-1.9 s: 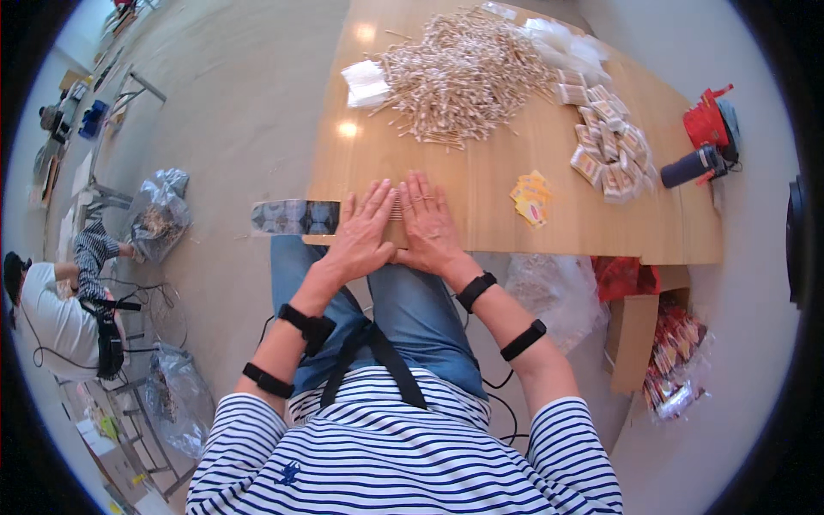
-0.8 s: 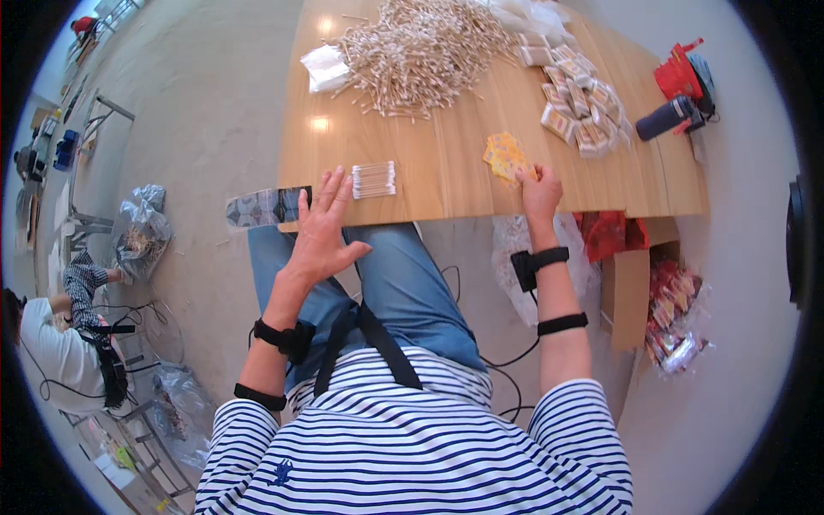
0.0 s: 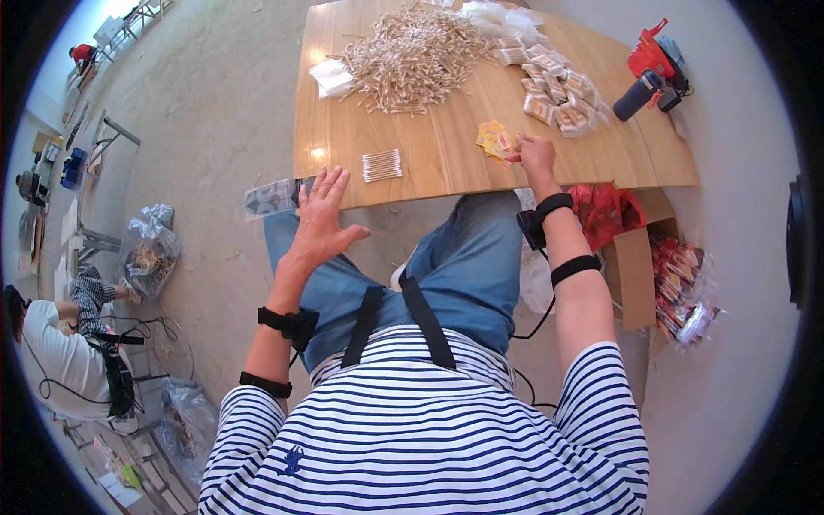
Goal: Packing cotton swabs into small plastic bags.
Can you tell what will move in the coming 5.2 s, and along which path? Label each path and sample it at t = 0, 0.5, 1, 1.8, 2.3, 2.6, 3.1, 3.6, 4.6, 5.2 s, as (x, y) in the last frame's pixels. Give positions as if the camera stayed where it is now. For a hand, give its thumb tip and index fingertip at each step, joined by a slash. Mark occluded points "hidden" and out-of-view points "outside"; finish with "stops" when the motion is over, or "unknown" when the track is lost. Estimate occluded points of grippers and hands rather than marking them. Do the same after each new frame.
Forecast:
yellow label card: (509, 145) (490, 142) (403, 185) (387, 188) (385, 169) (381, 169) (379, 173) stops
left hand: (362, 234)/(345, 173) (380, 212)/(366, 165) (391, 187)/(387, 171) (382, 200)/(376, 192) (373, 205)/(367, 201) (375, 216)/(358, 175) (386, 237)/(363, 167) (388, 225)/(363, 167) (391, 214)/(362, 166) (397, 221)/(365, 167)
right hand: (516, 137)/(514, 141) (485, 147)/(487, 132) (404, 196)/(402, 167) (393, 180)/(393, 177) (393, 163)/(392, 160) (394, 215)/(387, 148) (400, 232)/(385, 159) (399, 230)/(382, 160) stops

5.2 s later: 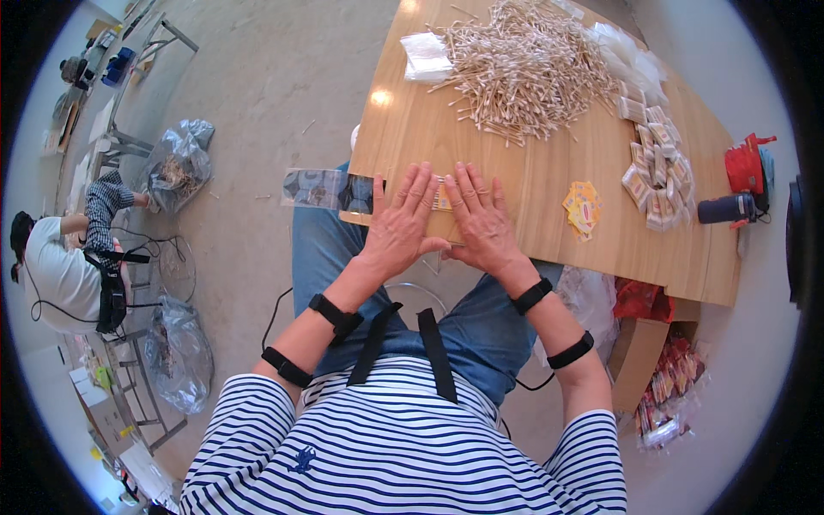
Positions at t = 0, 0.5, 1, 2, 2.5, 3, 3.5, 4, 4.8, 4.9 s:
left hand: (448, 250)/(434, 179) (444, 261)/(443, 188) (444, 262)/(444, 188) (430, 255)/(423, 184) (451, 234)/(431, 169) (457, 188)/(452, 156) (445, 190)/(437, 156) (342, 193)/(334, 181) (350, 193)/(339, 180) (350, 192)/(339, 179)

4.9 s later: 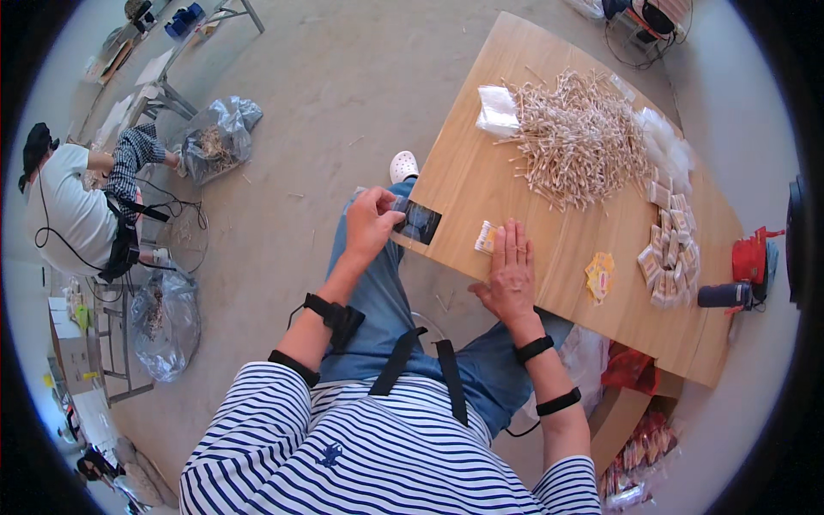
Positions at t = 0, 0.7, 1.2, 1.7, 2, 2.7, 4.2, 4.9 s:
bundle of cotton swabs: hidden (478, 237) (463, 234) (451, 230) (428, 224) (417, 222) (415, 220) (406, 215)
yellow label card: hidden (482, 238) (467, 234) (455, 231) (431, 224) (420, 222) (417, 220) (407, 216)
small clear plastic bag: (381, 206) (390, 212) (391, 213) (388, 215) (389, 214) (395, 214) (381, 201) (365, 194)
left hand: (399, 216)/(391, 202) (401, 211)/(395, 194) (401, 211)/(401, 197) (397, 209)/(400, 196) (392, 204)/(395, 191) (406, 205)/(406, 189) (388, 205)/(393, 186) (393, 205)/(402, 189)

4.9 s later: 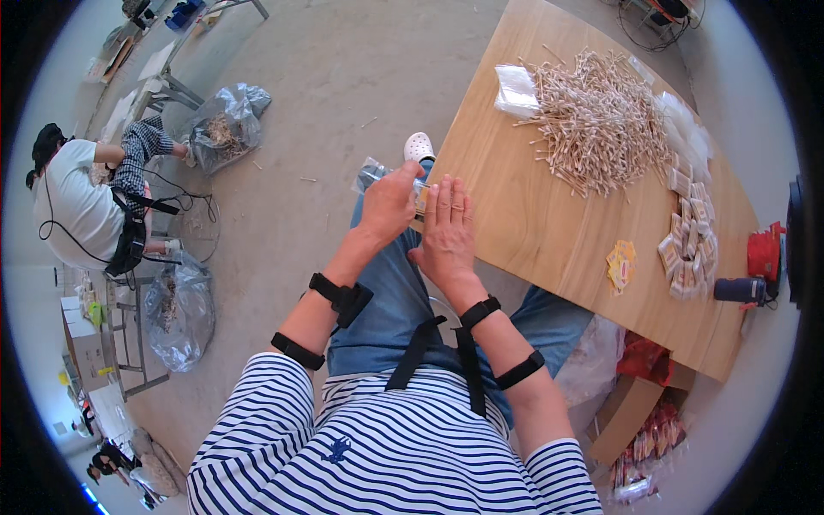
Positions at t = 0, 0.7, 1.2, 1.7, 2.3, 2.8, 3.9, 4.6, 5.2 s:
small clear plastic bag: (380, 179) (396, 184) (390, 183) (375, 176) (375, 178) (381, 188) (386, 185) stops
left hand: (409, 189)/(418, 173) (402, 186)/(396, 172) (409, 188)/(404, 172) (414, 184)/(414, 171) (409, 191)/(405, 179) (391, 193)/(393, 195) (417, 186)/(408, 179) (400, 199)/(392, 197) (417, 187)/(409, 181)
right hand: (415, 248)/(435, 187) (419, 225)/(431, 183) (422, 219)/(429, 184) (423, 219)/(429, 184) (419, 220)/(429, 182) (416, 221)/(430, 182) (418, 224)/(433, 183) (416, 233)/(433, 182) (418, 226)/(435, 182)

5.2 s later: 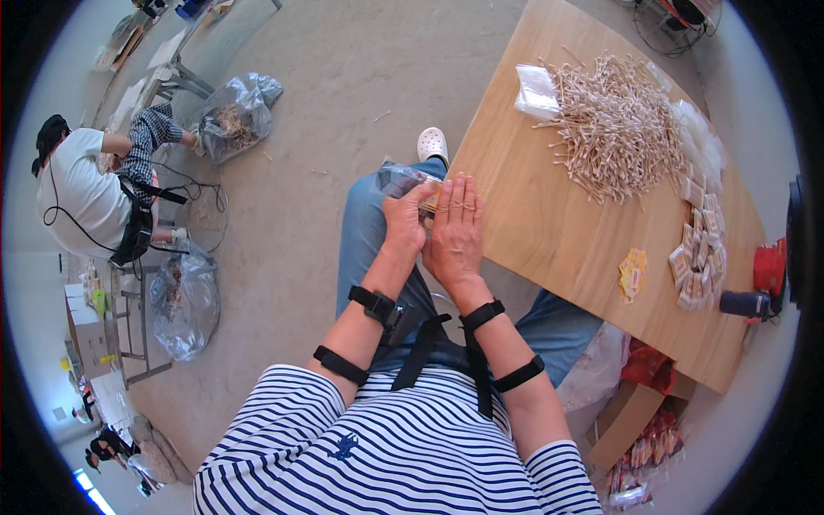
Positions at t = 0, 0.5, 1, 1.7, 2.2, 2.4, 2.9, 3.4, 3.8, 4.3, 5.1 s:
left hand: (432, 185)/(424, 178) (409, 177)/(413, 179) (415, 181)/(421, 180) (432, 186)/(435, 181) (423, 183)/(428, 182) (417, 179)/(418, 182) (427, 181)/(427, 184) (404, 174)/(413, 177) (404, 174)/(410, 178) (405, 173)/(412, 179) (398, 169)/(407, 174)
right hand: (432, 224)/(451, 180) (431, 227)/(451, 182) (428, 220)/(449, 180) (429, 216)/(445, 179) (431, 227)/(455, 182) (439, 250)/(476, 193) (436, 229)/(460, 191) (428, 243)/(461, 190) (429, 243)/(461, 188) (429, 241)/(464, 189) (421, 239)/(438, 187)

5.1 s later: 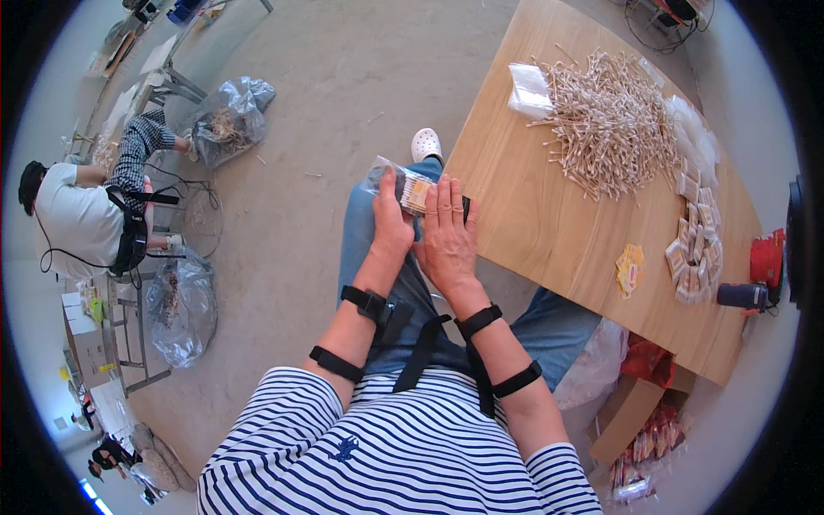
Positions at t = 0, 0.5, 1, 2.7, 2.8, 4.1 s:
left hand: (393, 171)/(403, 176) (402, 171)/(406, 176) (403, 171)/(408, 178) (417, 185)/(415, 182) stops
right hand: (418, 241)/(434, 188) (414, 243)/(435, 187) (417, 237)/(436, 186) (422, 240)/(448, 187) (423, 243)/(452, 189) (424, 248)/(454, 197)

